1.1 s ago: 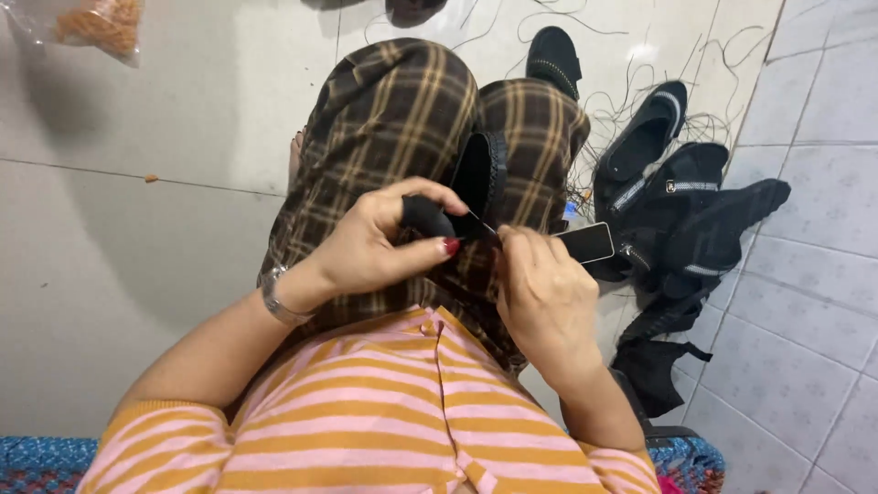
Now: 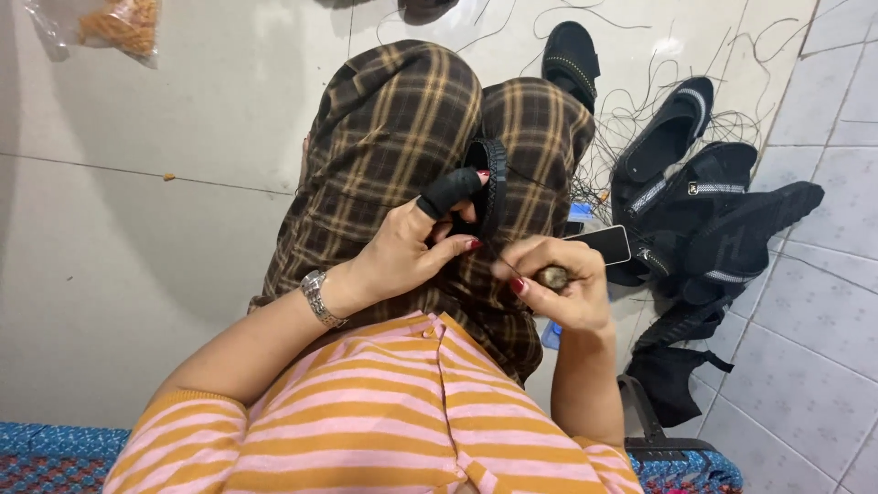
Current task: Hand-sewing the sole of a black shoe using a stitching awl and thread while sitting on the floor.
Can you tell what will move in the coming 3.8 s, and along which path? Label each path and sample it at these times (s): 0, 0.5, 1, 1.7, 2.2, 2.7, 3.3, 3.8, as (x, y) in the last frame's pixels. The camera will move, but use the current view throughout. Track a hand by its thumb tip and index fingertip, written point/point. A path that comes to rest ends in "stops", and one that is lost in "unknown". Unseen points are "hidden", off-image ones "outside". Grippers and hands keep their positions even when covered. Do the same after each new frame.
stitching awl: (543, 276) (496, 281) (826, 323) (528, 259) (538, 253) (545, 258) (532, 242) (510, 239)
black sewing thread: (487, 250) (456, 263) (462, 233) (478, 230) (460, 224) hidden hidden (465, 239)
left hand: (472, 233)/(478, 200) (454, 281)/(452, 272) (291, 143)/(266, 101) (458, 213)/(449, 215) (211, 147)/(171, 141) (489, 246)/(493, 167) (485, 240)/(459, 197) (448, 275)/(460, 261)
right hand: (508, 286)/(513, 281) (472, 269)/(464, 249) (833, 275)/(856, 262) (490, 242)/(488, 241) (532, 267)/(503, 229) (541, 278)/(509, 222) (528, 264)/(500, 218) (514, 259)/(507, 239)

